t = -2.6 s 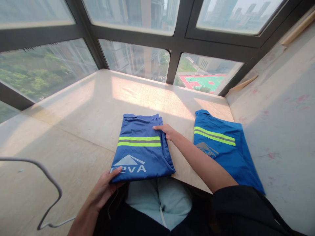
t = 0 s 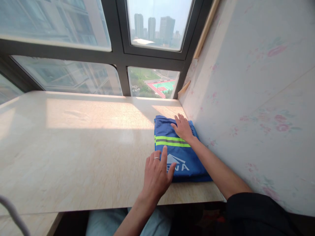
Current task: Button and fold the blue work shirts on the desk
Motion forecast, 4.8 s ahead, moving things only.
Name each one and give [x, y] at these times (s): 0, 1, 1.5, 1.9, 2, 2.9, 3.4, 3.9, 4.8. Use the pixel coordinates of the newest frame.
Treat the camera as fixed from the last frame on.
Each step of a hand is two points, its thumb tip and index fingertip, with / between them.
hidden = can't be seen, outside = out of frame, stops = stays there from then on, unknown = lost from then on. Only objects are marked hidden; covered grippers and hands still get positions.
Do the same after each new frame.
left hand: [174, 163]/[166, 148] [177, 137]/[168, 125] [173, 135]/[166, 126] [171, 126]/[164, 118] [171, 127]/[163, 118] [173, 167]/[170, 152] [161, 180]/[162, 162] [163, 183]/[158, 164] [128, 170]/[135, 167]
right hand: [172, 124]/[174, 116] [175, 128]/[180, 121] [179, 133]/[183, 127] [179, 134]/[183, 127] [179, 134]/[183, 127] [179, 133]/[183, 127] [179, 133]/[183, 127] [179, 133]/[183, 127] [133, 179]/[135, 192]

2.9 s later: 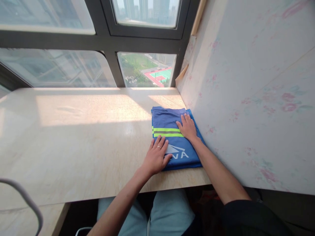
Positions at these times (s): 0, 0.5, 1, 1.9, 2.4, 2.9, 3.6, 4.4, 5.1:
left hand: [172, 155]/[168, 142] [161, 168]/[161, 152] [162, 171]/[157, 153] [128, 161]/[134, 158] [127, 164]/[133, 162] stops
right hand: [177, 122]/[181, 116] [177, 122]/[181, 116] [177, 122]/[181, 115] [132, 169]/[135, 181] [131, 171]/[133, 181] [130, 172]/[132, 183] stops

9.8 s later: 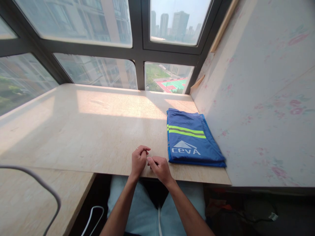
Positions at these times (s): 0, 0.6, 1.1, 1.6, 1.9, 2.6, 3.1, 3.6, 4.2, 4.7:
dark blue button-up work shirt: [191, 138] [191, 138] [191, 138] [191, 138] [188, 136] [155, 134] [151, 143] [132, 144] [139, 153] [122, 148]
left hand: [144, 152]/[149, 151] [144, 151]/[149, 151] [146, 150]/[149, 150] [173, 153]/[178, 154] [201, 159]/[204, 150] [124, 149]/[122, 152] [110, 167]/[90, 168] [139, 148]/[147, 148] [131, 150]/[134, 150] [82, 158]/[86, 155]

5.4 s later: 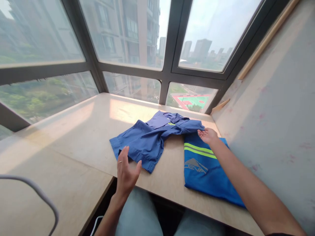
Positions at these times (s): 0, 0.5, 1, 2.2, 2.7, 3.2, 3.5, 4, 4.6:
dark blue button-up work shirt: [150, 136] [152, 138] [154, 134] [152, 144] stops
left hand: [140, 160]/[129, 147] [132, 154]/[132, 156] [138, 160]/[136, 158] [152, 182]/[155, 173] [155, 179]/[154, 180] [159, 175]/[159, 178] [160, 175]/[160, 177] [164, 172]/[162, 172] [164, 173]/[163, 176]
right hand: [203, 130]/[202, 127] [185, 125]/[186, 124] [178, 95]/[179, 97] [161, 181]/[158, 171] [162, 172]/[159, 172] [163, 174]/[160, 178] [164, 172]/[160, 173] [165, 170]/[162, 173] [168, 166]/[165, 169]

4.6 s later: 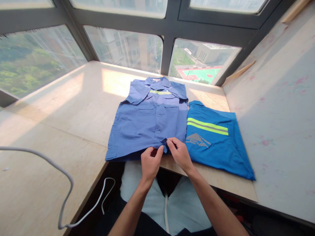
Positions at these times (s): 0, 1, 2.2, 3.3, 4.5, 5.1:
left hand: [163, 147]/[163, 150] [164, 146]/[164, 148] [164, 148]/[163, 152] [162, 147]/[162, 152] [163, 147]/[162, 149] [165, 150]/[163, 158]
right hand: [168, 141]/[165, 144] [167, 147]/[162, 143] stops

